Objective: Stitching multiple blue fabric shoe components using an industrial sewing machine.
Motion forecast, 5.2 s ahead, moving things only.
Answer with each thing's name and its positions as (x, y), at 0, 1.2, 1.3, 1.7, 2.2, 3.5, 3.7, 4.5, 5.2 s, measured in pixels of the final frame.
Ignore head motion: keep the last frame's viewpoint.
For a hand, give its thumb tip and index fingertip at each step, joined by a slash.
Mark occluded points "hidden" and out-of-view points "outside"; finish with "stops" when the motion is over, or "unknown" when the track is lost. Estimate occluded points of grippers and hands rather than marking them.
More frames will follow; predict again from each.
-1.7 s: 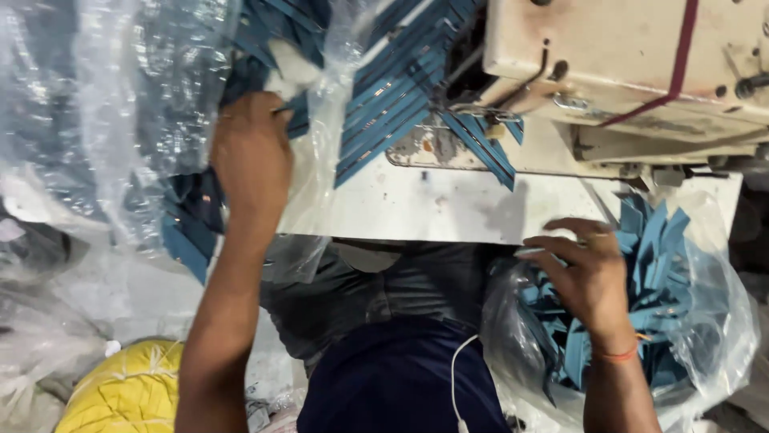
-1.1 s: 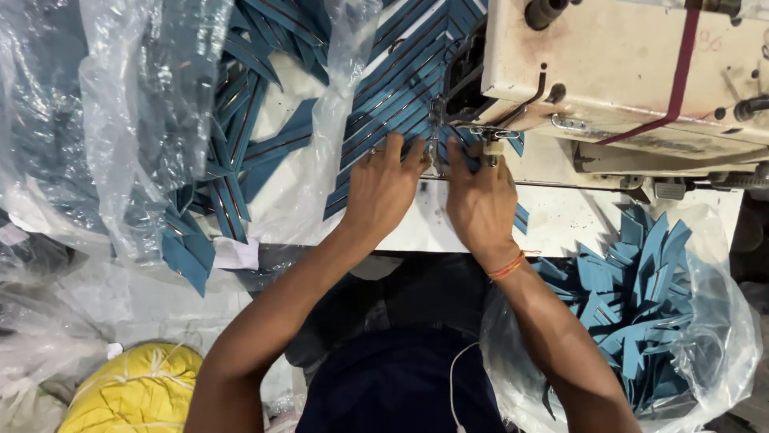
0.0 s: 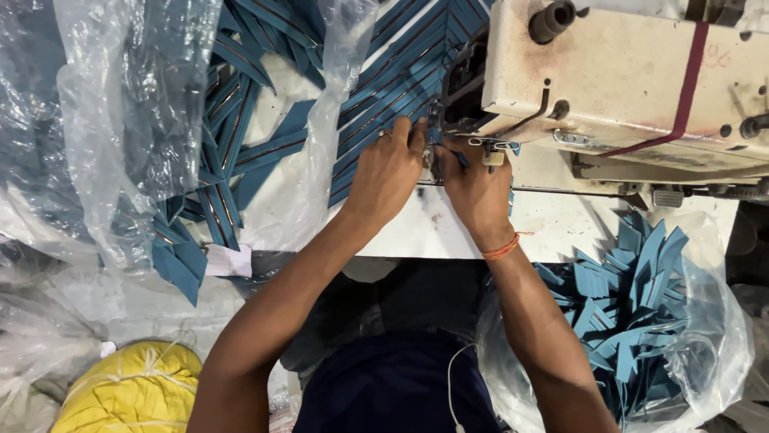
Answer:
chain of stitched blue fabric strips: (421, 66) (418, 146) (418, 146) (418, 146) (418, 146) (415, 85) (414, 79) (417, 51) (412, 62)
blue striped fabric strip: (481, 174) (478, 193) (478, 193) (478, 193) (478, 193) hidden hidden hidden hidden
blue striped fabric strip: hidden (193, 117) (182, 125) (354, 211) (346, 194) (372, 187) (370, 184) (370, 163) (375, 180)
blue striped fabric strip: hidden hidden hidden (556, 290) (548, 167) (485, 195) (485, 192) (479, 173) (476, 188)
blue striped fabric strip: (272, 156) (272, 156) (272, 156) (272, 156) (272, 156) (272, 156) (272, 156) (272, 156) (254, 151)
blue striped fabric strip: hidden hidden hidden hidden (528, 199) (528, 199) (528, 199) (528, 199) (527, 183)
left hand: (408, 150)/(415, 120) (239, 129)/(227, 132) (180, 151)/(191, 125) (409, 190)/(405, 174) (411, 168)/(397, 161) (409, 169)/(414, 142) (406, 167)/(414, 141) (408, 147)/(416, 118) (296, 157)/(276, 125)
right hand: (442, 150)/(450, 142) (538, 304)/(542, 285) (531, 306)/(534, 286) (544, 284)/(543, 274) (529, 156)/(538, 157) (441, 171)/(438, 149) (447, 168)/(438, 150) (447, 133)/(448, 133) (532, 186)/(543, 173)

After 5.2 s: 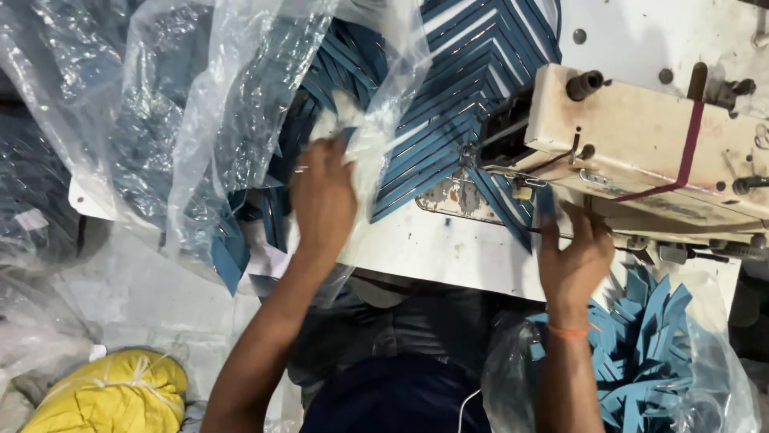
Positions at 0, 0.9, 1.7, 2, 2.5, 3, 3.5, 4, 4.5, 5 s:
chain of stitched blue fabric strips: (469, 90) (469, 90) (469, 90) (468, 93) (469, 96) (469, 98) (479, 122) stops
blue striped fabric strip: (336, 144) (407, 203) (412, 200) (413, 197) (414, 193) (415, 186) (420, 192) (420, 192) hidden hidden
blue striped fabric strip: (547, 210) (517, 211) (508, 218) (507, 211) (503, 207) (506, 204) (502, 204) (502, 204) hidden hidden
blue striped fabric strip: hidden hidden hidden hidden hidden hidden (318, 107) (346, 148) (400, 210) (404, 204)
blue striped fabric strip: hidden hidden hidden hidden hidden hidden (573, 320) (578, 321) (518, 233) (512, 235)
left hand: (350, 165)/(340, 135) (420, 201)/(449, 164) (431, 196)/(448, 165) (434, 191)/(448, 161) (440, 183)/(450, 156) (440, 176)/(452, 145) (326, 124)/(315, 103) (334, 152)/(332, 146) (445, 193)/(452, 175) (437, 195)/(448, 167)
right hand: (550, 216)/(561, 205) (506, 205)/(503, 186) (474, 195)/(473, 171) (476, 192)/(472, 168) (475, 187)/(474, 170) (478, 181)/(481, 179) (564, 318)/(571, 308) (560, 312)/(565, 307) (488, 207)/(478, 186) (473, 202)/(476, 183)

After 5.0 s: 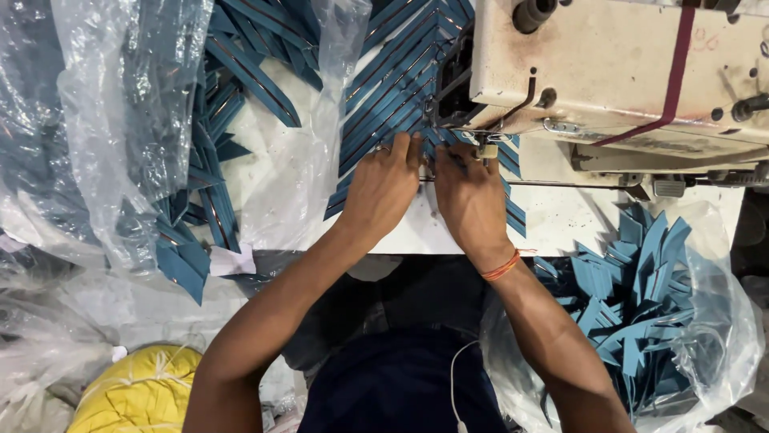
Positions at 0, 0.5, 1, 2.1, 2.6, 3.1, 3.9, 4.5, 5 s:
chain of stitched blue fabric strips: (408, 66) (410, 60) (408, 58) (405, 67) (405, 67) (405, 67) (413, 69) (411, 60) (408, 42)
blue striped fabric strip: (367, 184) (366, 178) (367, 166) (372, 174) (372, 174) hidden hidden hidden hidden
blue striped fabric strip: (490, 198) (491, 186) (487, 177) (472, 174) hidden hidden hidden hidden hidden
blue striped fabric strip: hidden hidden hidden (245, 77) (266, 98) (325, 175) (373, 177) (370, 163) (372, 140)
blue striped fabric strip: hidden hidden hidden (596, 260) (492, 192) (476, 182) (485, 192) (480, 173) (476, 155)
left hand: (401, 169)/(408, 135) (404, 154)/(411, 125) (403, 139)/(413, 108) (252, 133)/(255, 113) (261, 113)/(281, 90) (381, 176)/(390, 150) (409, 160)/(406, 150) (411, 145)/(409, 125) (420, 133)/(407, 105)
right hand: (440, 171)/(441, 150) (441, 160)/(438, 138) (439, 148)/(440, 142) (583, 267)/(599, 269) (499, 227)/(485, 197) (474, 199)/(469, 171) (439, 172)/(438, 155) (438, 156)/(438, 138) (434, 138)/(435, 128)

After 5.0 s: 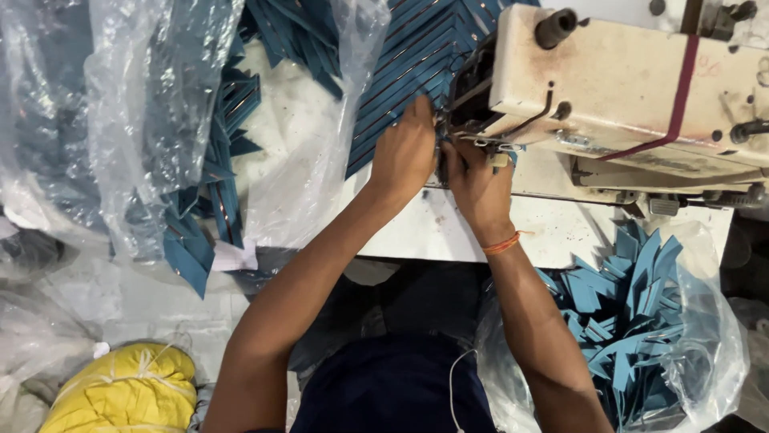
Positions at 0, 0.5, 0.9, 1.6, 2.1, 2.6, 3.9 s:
chain of stitched blue fabric strips: (433, 54) (428, 95) (428, 95) (428, 95) (428, 95) (435, 78) (426, 65)
blue striped fabric strip: (384, 147) (376, 168) (376, 168) (376, 168) hidden hidden hidden
blue striped fabric strip: (483, 168) (473, 184) (473, 184) hidden hidden hidden hidden
blue striped fabric strip: hidden hidden hidden (239, 98) (371, 185) (376, 194) (374, 166)
blue striped fabric strip: hidden (585, 305) (581, 313) (507, 228) (479, 188) (481, 190) (475, 173)
left hand: (432, 142)/(422, 115) (258, 108)/(257, 95) (271, 121)/(275, 92) (229, 128)/(226, 98) (422, 166)/(425, 149) (410, 181)/(418, 147) (410, 144)/(406, 126)
right hand: (446, 148)/(448, 139) (583, 299)/(591, 291) (567, 305)/(586, 307) (501, 249)/(520, 240) (450, 187)/(456, 166) (446, 182)/(446, 164) (442, 160)/(455, 146)

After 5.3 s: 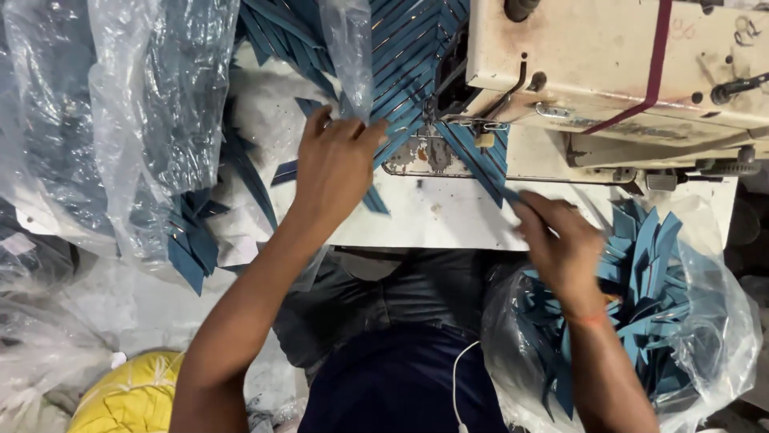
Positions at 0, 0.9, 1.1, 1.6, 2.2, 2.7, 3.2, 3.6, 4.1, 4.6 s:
blue striped fabric strip: (306, 166) (376, 175) (378, 175) (384, 167) (386, 153) (402, 139) hidden hidden hidden hidden
blue striped fabric strip: (519, 202) (487, 187) (484, 184) (483, 175) (482, 163) (482, 170) (482, 170) hidden hidden hidden
blue striped fabric strip: (345, 156) (390, 153) (390, 153) (390, 153) (390, 153) (408, 166) (369, 179) (378, 178) (380, 166) (376, 158)
blue striped fabric strip: hidden hidden hidden hidden hidden (600, 269) (602, 282) (507, 189) (490, 175) (480, 158)
left hand: (366, 136)/(377, 118) (410, 157)/(421, 133) (411, 157)/(421, 135) (412, 149)/(415, 136) (412, 137)/(414, 123) (403, 205)/(403, 190) (400, 173)/(410, 148) (400, 169)/(416, 139) (408, 167)/(419, 134) (408, 156)/(421, 130)
right hand: (522, 210)/(524, 195) (452, 168)/(444, 145) (452, 166)/(444, 143) (455, 158)/(443, 135) (444, 137)/(447, 131) (585, 283)/(595, 266) (587, 283)/(603, 273) (500, 187)/(496, 172) (452, 162)/(447, 138) (453, 153)/(447, 135)

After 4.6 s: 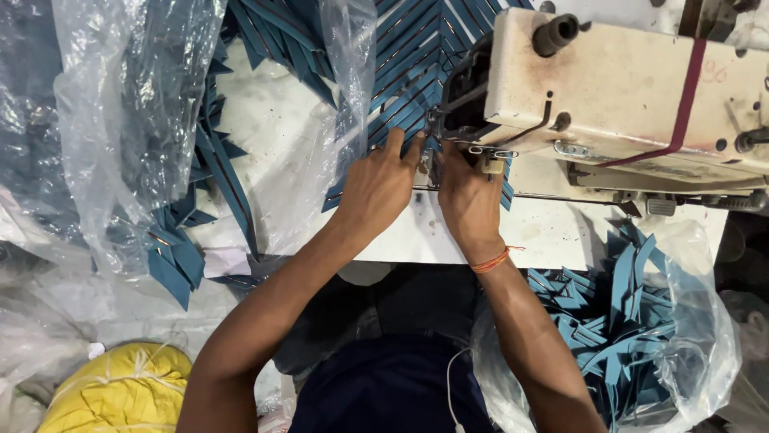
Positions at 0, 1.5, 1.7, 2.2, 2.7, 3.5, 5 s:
chain of stitched blue fabric strips: (423, 60) (425, 59) (425, 59) (425, 59) (421, 61) (417, 58) (415, 41)
blue striped fabric strip: (481, 174) (466, 192) hidden hidden hidden hidden hidden
blue striped fabric strip: hidden (330, 187) (366, 173) (371, 174) (374, 172) (367, 176) (365, 181)
blue striped fabric strip: hidden (632, 236) (483, 189) (487, 196) (480, 183) stops
left hand: (402, 163)/(416, 134) (363, 179)/(398, 139) (381, 180)/(409, 145) (392, 181)/(409, 144) (398, 168)/(410, 136) (398, 157)/(409, 122) (258, 186)/(257, 170)
right hand: (450, 162)/(444, 142) (622, 240)/(628, 232) (498, 196)/(483, 171) (450, 168)/(442, 152) (448, 165)/(438, 145) (442, 158)/(446, 138) (534, 223)/(535, 212)

